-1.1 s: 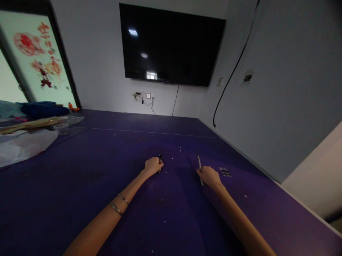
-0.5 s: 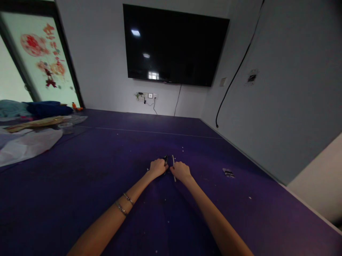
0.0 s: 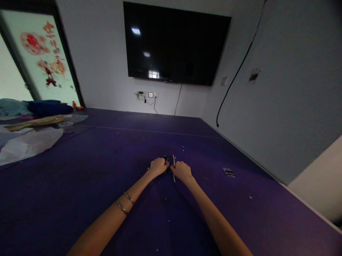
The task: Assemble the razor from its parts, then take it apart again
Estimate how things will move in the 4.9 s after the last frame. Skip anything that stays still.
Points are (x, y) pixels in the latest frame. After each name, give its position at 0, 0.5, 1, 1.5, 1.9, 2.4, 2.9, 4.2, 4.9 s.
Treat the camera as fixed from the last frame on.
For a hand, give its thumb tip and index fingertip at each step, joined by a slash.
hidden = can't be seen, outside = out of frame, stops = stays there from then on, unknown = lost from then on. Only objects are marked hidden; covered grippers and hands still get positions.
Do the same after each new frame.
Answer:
pack of razor cartridges: (229, 172) (230, 172) (231, 172) (212, 166) (183, 163) (180, 163) stops
left hand: (168, 163)/(165, 165) (156, 153)/(156, 158) (158, 155)/(156, 161) (158, 156)/(157, 161) (158, 156)/(157, 161) (158, 157)/(157, 162) (158, 157)/(157, 161) (152, 156)/(148, 152) (151, 157)/(149, 152)
right hand: (172, 165)/(176, 167) (215, 163)/(215, 160) (227, 173)/(227, 167) (208, 167)/(211, 161) (179, 164)/(183, 157) (178, 165)/(181, 158) (182, 166)/(182, 159) (197, 163)/(196, 159) (198, 163)/(196, 160)

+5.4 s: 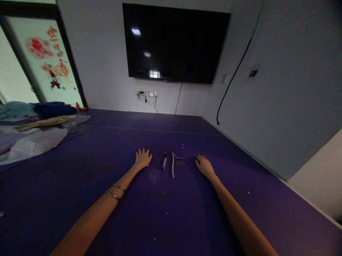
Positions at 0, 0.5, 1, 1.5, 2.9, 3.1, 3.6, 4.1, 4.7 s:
black and silver razor handle: (165, 162) (165, 162) (164, 164) (163, 155) (151, 155) (153, 151) (163, 150) (165, 154) (166, 152)
left hand: (151, 154)/(149, 151) (158, 154)/(156, 154) (169, 159)/(166, 157) (166, 150)/(165, 154) (156, 148)/(157, 152) (156, 145)/(158, 150) (165, 146)/(167, 148) (170, 150)/(168, 151) (172, 149)/(170, 150)
right hand: (197, 160)/(195, 157) (197, 160)/(195, 157) (196, 160)/(196, 157) (197, 160)/(196, 157) (197, 160)/(196, 157) (197, 160)/(196, 157) (197, 160)/(196, 157) (198, 158)/(196, 156) (171, 164)/(174, 167)

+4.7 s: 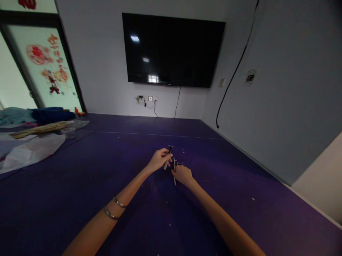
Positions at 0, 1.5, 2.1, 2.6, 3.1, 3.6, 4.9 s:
long white brush: (174, 171) (190, 151) (188, 153) (191, 152) stops
left hand: (173, 155)/(171, 155) (177, 160)/(172, 159) stops
right hand: (172, 170)/(175, 172) (191, 152)/(187, 152) (190, 154)/(187, 154) (193, 153)/(188, 153) stops

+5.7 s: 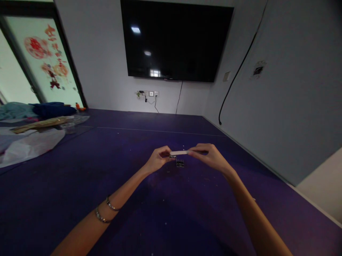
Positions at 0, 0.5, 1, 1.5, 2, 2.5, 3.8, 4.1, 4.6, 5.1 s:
black and silver razor handle: (170, 156) (171, 156) (170, 155) (169, 154) (170, 155) (163, 150) (169, 153) stops
long white brush: (187, 152) (187, 150) (189, 151) (189, 154) (193, 152) (184, 157) (181, 172) (183, 170) (180, 170) (178, 170)
left hand: (176, 159)/(172, 157) (176, 160)/(171, 157) (176, 159)/(172, 157) (176, 158)/(172, 156) (175, 157)/(170, 156) (168, 150)/(168, 153) stops
right hand: (190, 153)/(186, 153) (190, 151)/(188, 152) (191, 152)/(188, 153) (191, 154)/(189, 155) (193, 153)/(191, 154) (184, 156)/(182, 158) (181, 167)/(180, 173) (183, 166)/(182, 171) (180, 166)/(179, 171) (179, 165)/(177, 171)

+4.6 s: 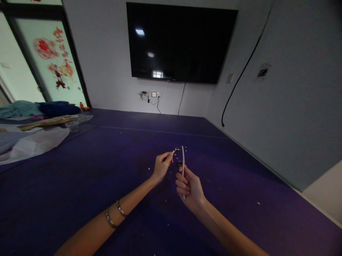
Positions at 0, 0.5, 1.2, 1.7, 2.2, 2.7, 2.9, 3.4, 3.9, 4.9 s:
black and silver razor handle: (172, 154) (172, 153) (173, 153) (174, 154) (173, 154) (173, 159) (173, 159) (176, 161) (179, 165) (172, 158)
long white brush: (183, 171) (181, 171) (182, 173) (182, 172) (191, 158) (190, 157) (193, 157) (192, 158) (193, 160) (190, 157)
left hand: (173, 153)/(176, 156) (173, 153)/(175, 154) (174, 155)/(176, 155) (176, 156)/(176, 155) (173, 153)/(176, 156) (173, 155)/(176, 162) (174, 156)/(176, 162) (178, 161)/(179, 164) (181, 167)/(178, 170) (174, 157)/(174, 162)
right hand: (183, 167)/(182, 172) (182, 166)/(180, 172) (183, 166)/(180, 172) (181, 168)/(179, 173) (192, 157)/(189, 160) (190, 156)/(192, 164) (192, 156)/(193, 164) (191, 156)/(192, 165) (192, 158)/(192, 165) (189, 153)/(184, 153)

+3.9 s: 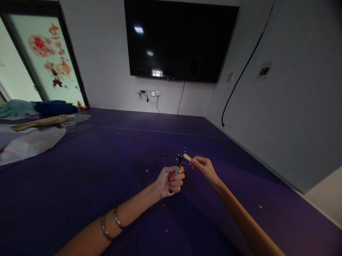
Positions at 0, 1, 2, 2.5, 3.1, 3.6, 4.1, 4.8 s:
black and silver razor handle: (178, 167) (171, 160) (172, 160) (170, 161) (171, 161) (170, 161) (169, 162) (175, 168)
long white brush: (193, 161) (190, 160) (177, 173) (174, 180) (178, 174) (187, 156) (184, 156) (186, 160)
left hand: (181, 169)/(178, 173) (173, 159)/(173, 164) (172, 156)/(172, 165) (172, 157)/(172, 164) (172, 158)/(173, 165) (170, 158)/(173, 162) (169, 160)/(175, 161) (174, 166)/(178, 168)
right hand: (191, 160)/(192, 167) (189, 155)/(184, 155) (176, 169)/(174, 178) (175, 170)/(173, 180) (177, 170)/(176, 179) (186, 155)/(183, 156) (183, 155)/(186, 163) (186, 159)/(191, 168)

